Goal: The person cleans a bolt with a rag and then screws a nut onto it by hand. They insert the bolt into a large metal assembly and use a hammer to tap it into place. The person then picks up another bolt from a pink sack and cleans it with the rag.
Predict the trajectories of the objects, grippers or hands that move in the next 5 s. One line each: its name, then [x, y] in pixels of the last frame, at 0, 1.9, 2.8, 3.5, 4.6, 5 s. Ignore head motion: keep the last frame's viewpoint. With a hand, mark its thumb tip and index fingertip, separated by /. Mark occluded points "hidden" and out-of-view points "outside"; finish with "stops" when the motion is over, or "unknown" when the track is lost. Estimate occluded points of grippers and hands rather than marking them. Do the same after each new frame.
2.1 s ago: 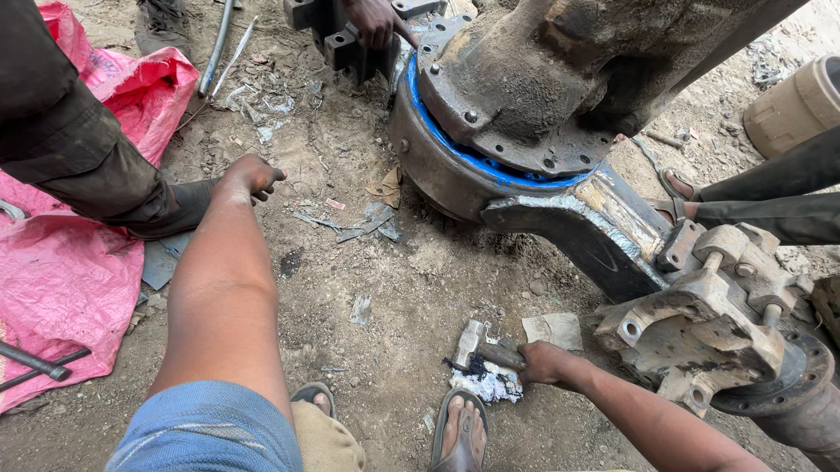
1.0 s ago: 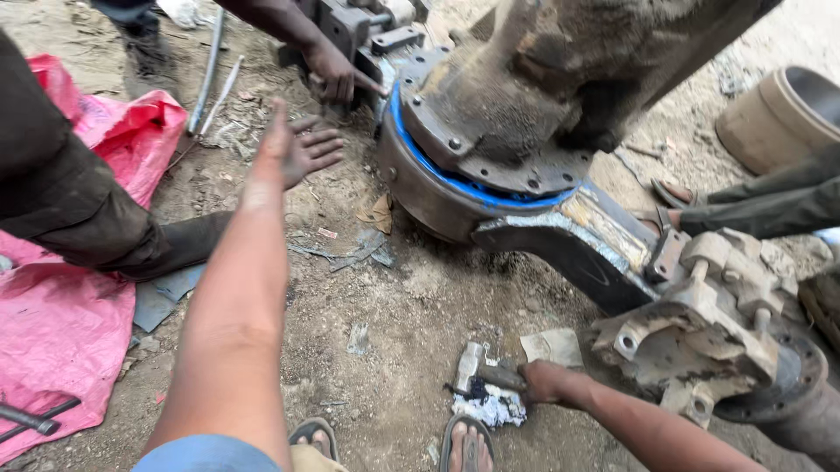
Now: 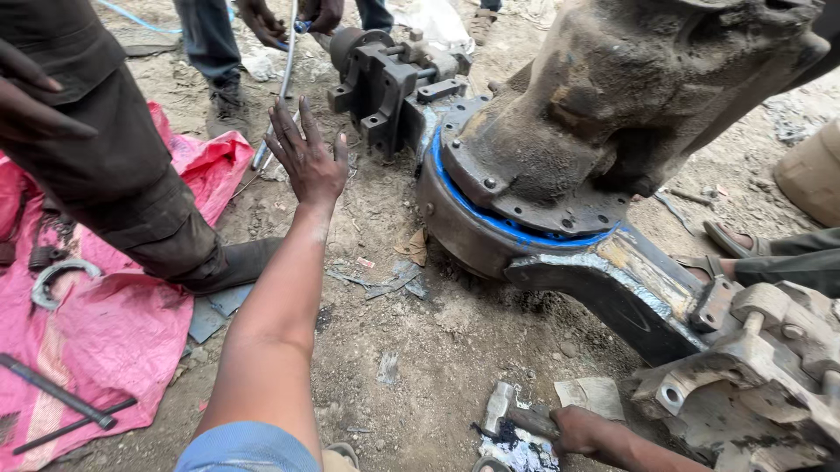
metal-headed hammer with dark handle: [517, 416] [522, 403] [549, 293] [787, 176] [833, 181] [635, 215]
left hand: [342, 135]/[299, 98] [339, 157]/[314, 132] unknown
right hand: [557, 453]/[557, 433] [559, 433]/[555, 405] [553, 349]/[550, 329] [743, 245]/[745, 203] [760, 239]/[784, 195] [629, 242]/[651, 216]

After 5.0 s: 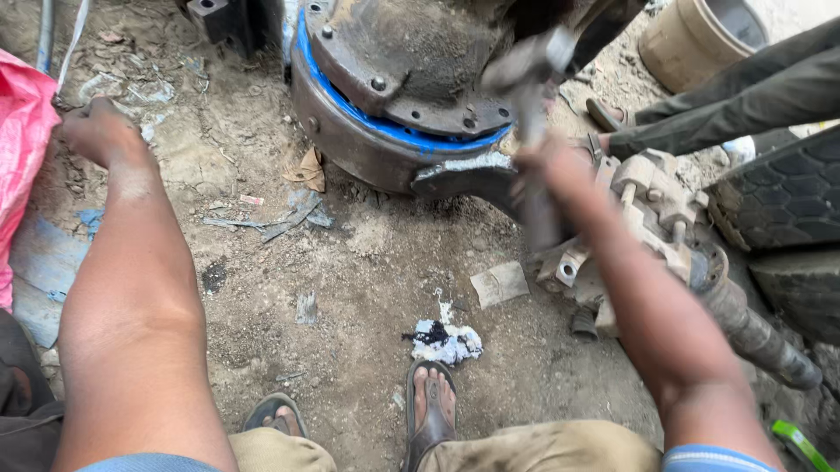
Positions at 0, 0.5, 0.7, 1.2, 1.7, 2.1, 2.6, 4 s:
metal-headed hammer with dark handle: [530, 111] [663, 70] [580, 63] outside outside [371, 19] outside [638, 71]
left hand: [95, 96]/[90, 97] [114, 123]/[116, 122] [121, 126]/[121, 127] [132, 132]/[133, 131] [143, 137]/[141, 141] [155, 133]/[155, 135] [177, 129]/[177, 131] [154, 133]/[151, 129]
right hand: [526, 144]/[546, 110] [628, 78]/[648, 66] [532, 121]/[541, 116] [444, 60]/[457, 34] outside [379, 67]/[390, 58] [435, 21]/outside [597, 91]/[621, 77]

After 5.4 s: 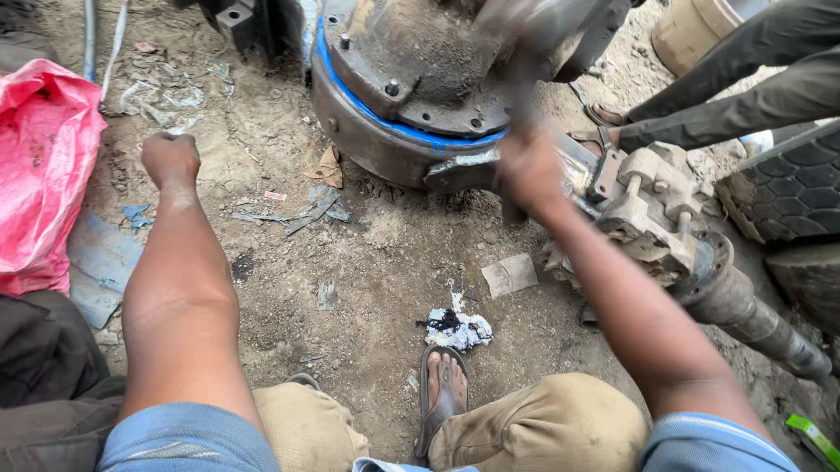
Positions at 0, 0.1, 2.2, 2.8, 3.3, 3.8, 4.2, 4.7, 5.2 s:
metal-headed hammer with dark handle: [522, 72] [481, 125] hidden hidden [448, 257] [455, 252] [461, 261] [447, 268] [439, 263]
pink woven sack: hidden hidden [3, 227] outside outside [27, 276] [92, 237] stops
left hand: [182, 137]/[177, 139] [177, 137]/[173, 139] [239, 271]/[234, 277] [232, 234]/[199, 221] [211, 240]/[202, 227] [260, 335]/[258, 316] [134, 258]/[122, 252] [119, 271]/[110, 269] [114, 255]/[107, 252]

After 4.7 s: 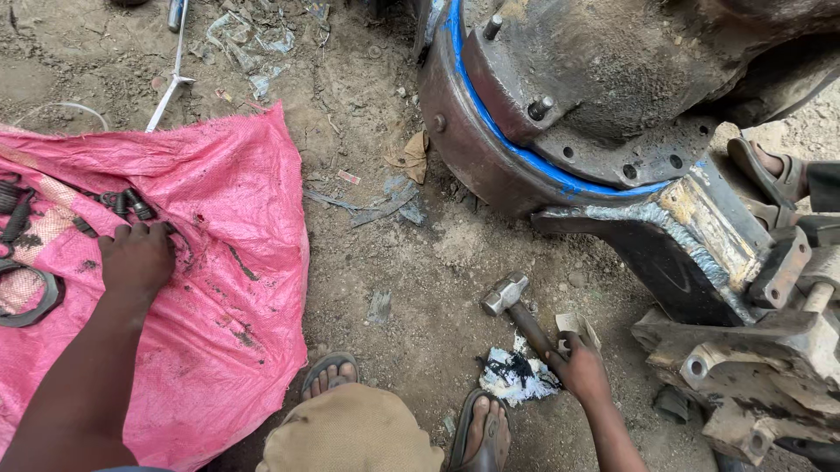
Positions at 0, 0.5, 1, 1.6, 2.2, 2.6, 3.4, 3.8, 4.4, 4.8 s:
stained white and blue rag: [517, 374] [517, 374] [517, 374] [517, 374] [603, 378] [533, 311] [507, 321] [577, 279] [517, 281] [576, 290]
dark steel bolt: hidden [143, 238] [261, 248] [423, 273] [490, 305] hidden hidden [493, 259] [502, 254] [509, 250]
left hand: [163, 243]/[155, 238] [160, 236]/[153, 229] [264, 262]/[258, 240] [411, 271]/[409, 267] [485, 285]/[477, 300] [488, 295]/[494, 307] [528, 325]/[519, 308] [487, 239]/[480, 253] [519, 263]/[509, 264] [505, 235]/[492, 240]
right hand: [548, 355]/[562, 336] [540, 342]/[553, 329] [529, 306]/[538, 290] [508, 316]/[506, 300] [625, 375]/[618, 364] [533, 349]/[544, 304] [493, 284]/[479, 286] [590, 285]/[586, 287] [521, 267]/[511, 264] [585, 271]/[580, 261]

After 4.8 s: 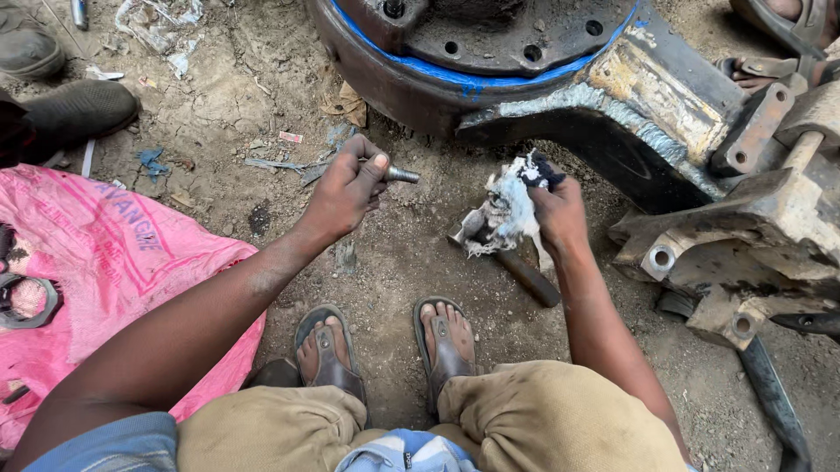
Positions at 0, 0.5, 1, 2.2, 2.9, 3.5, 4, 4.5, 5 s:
stained white and blue rag: [509, 207] [445, 223] [520, 222] [446, 253] [440, 263] [457, 267] [459, 250] stops
dark steel bolt: [398, 174] [410, 182] [421, 190] hidden hidden [422, 247] [434, 213] [630, 63] [558, 20]
left hand: [384, 158]/[379, 167] [421, 183]/[419, 195] [401, 171]/[404, 187] [439, 253]/[431, 231] [423, 259]/[410, 272] [412, 259]/[399, 240] [413, 206]/[410, 236] [406, 253]/[420, 231] [406, 265]/[401, 255]
right hand: [521, 185]/[515, 175] [449, 206]/[445, 197] [500, 189]/[494, 189] [451, 227]/[450, 240] [451, 278]/[429, 245] [456, 242]/[453, 247] [454, 237]/[452, 194] [620, 73]/[628, 50] [578, 10]/outside

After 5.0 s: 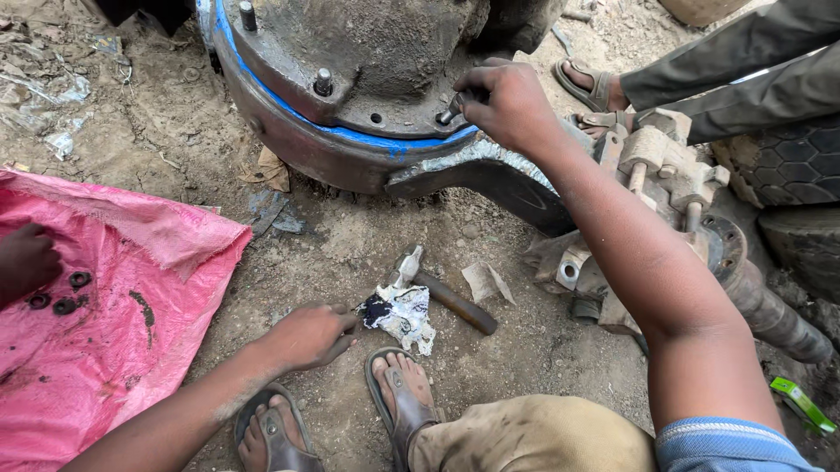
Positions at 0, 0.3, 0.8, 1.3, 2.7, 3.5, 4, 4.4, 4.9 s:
right hand: [464, 104]/[459, 86] [452, 113]/[446, 101] [452, 114]/[452, 98] [450, 109]/[463, 98] [448, 100]/[485, 104] [451, 111]/[481, 100] [436, 110]/[466, 116] [431, 118]/[456, 102] [434, 107]/[478, 112]

